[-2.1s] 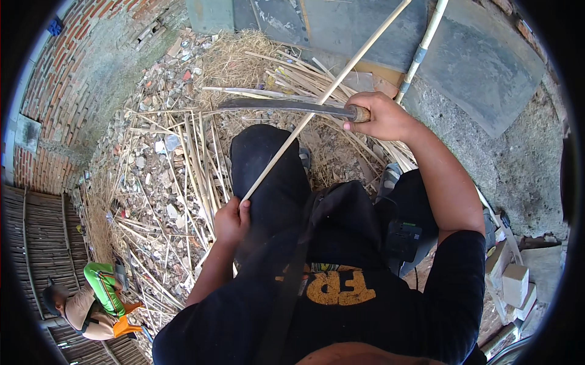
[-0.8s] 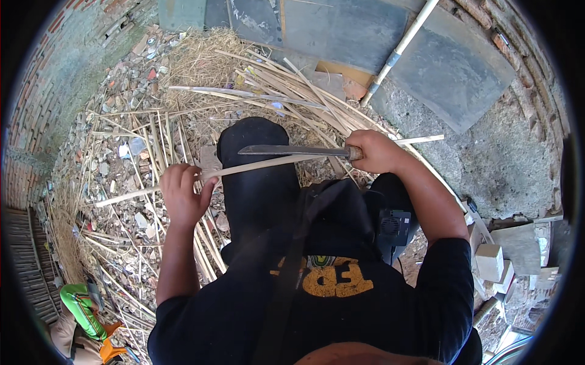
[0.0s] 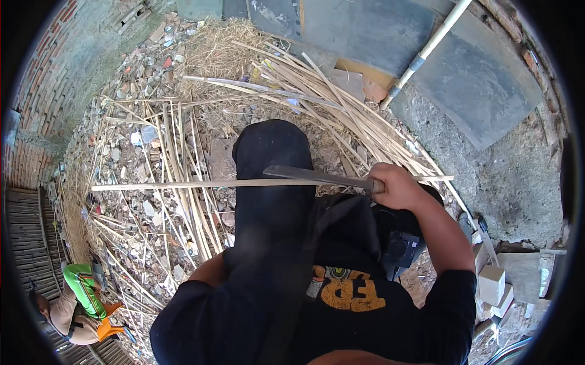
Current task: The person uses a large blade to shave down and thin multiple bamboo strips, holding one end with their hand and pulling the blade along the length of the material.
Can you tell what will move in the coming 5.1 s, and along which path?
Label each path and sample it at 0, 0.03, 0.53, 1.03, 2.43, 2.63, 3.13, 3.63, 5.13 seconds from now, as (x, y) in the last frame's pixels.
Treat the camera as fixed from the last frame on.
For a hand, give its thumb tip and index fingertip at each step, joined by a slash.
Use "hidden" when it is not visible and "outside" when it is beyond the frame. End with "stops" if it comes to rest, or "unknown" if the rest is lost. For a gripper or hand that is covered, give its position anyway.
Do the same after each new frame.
machete with wooden handle: (325, 178) (326, 178) (326, 200) (335, 189) (332, 194) (341, 172) (390, 131) (407, 62) (324, 116)
long thin bamboo strip: (272, 182) (274, 182) (275, 205) (290, 192) (297, 199) (302, 196) (310, 192) (328, 142) (300, 131)
left hand: (255, 223)/(256, 224) (255, 223)/(256, 224) (248, 227)/(250, 231) (244, 212)/(246, 216) (240, 208)/(224, 203) (239, 205)/(224, 201) (227, 199)/(210, 202) (229, 188)/(219, 195) (239, 203)/(231, 204)
right hand: (376, 196)/(373, 183) (376, 196)/(373, 184) (378, 214)/(373, 198) (381, 212)/(380, 200) (384, 209)/(381, 197) (386, 196)/(386, 184) (407, 169)/(413, 159) (419, 115)/(429, 111) (367, 145)/(373, 135)

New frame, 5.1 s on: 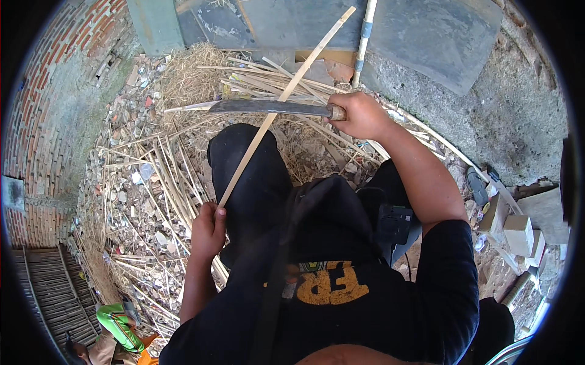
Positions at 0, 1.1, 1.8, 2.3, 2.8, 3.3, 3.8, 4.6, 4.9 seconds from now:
machete with wooden handle: (279, 108) (281, 103) (292, 87) (282, 106) (284, 107) (277, 120) (278, 114) (285, 106) (297, 83)
long thin bamboo strip: (263, 129) (275, 137) (275, 141) (274, 142) (275, 143) (272, 139) stops
right hand: (329, 122)/(333, 110) (332, 118)/(336, 110) (341, 108)/(341, 101) (337, 118)/(337, 111) (335, 118)/(336, 112) (330, 121)/(331, 112) (332, 120)/(330, 113) (339, 118)/(337, 111) (342, 104)/(343, 98)

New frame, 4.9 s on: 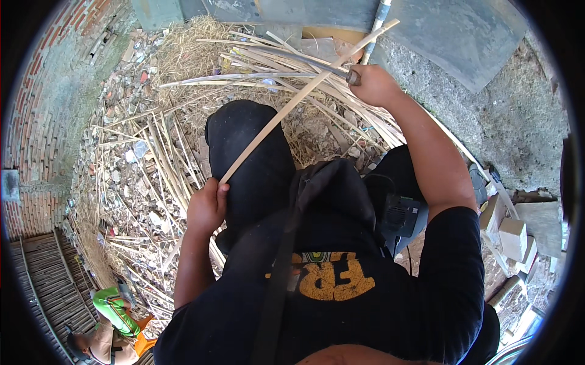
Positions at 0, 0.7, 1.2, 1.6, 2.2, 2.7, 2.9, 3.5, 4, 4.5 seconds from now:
machete with wooden handle: (304, 60) (286, 76) (301, 60) (287, 75) (293, 74) (291, 73) (294, 71) (301, 65) (297, 65) (317, 42)
right hand: (352, 86)/(354, 80) (343, 94)/(342, 86) (352, 88)/(350, 78) (344, 95)/(344, 88) (344, 96)/(344, 90) (347, 96)/(346, 90) (348, 88)/(345, 84) (351, 92)/(350, 83) (350, 90)/(349, 81) (354, 79)/(359, 74)

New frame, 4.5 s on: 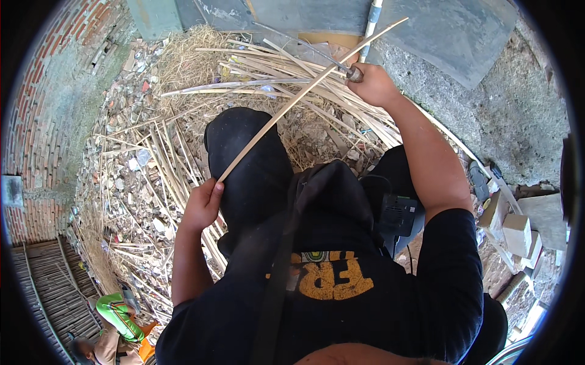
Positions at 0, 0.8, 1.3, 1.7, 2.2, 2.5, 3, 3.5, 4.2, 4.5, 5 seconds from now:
right hand: (348, 83)/(354, 78) (348, 78)/(350, 65) (349, 77)/(351, 66) (352, 82)/(349, 67) (347, 79)/(352, 71) stops

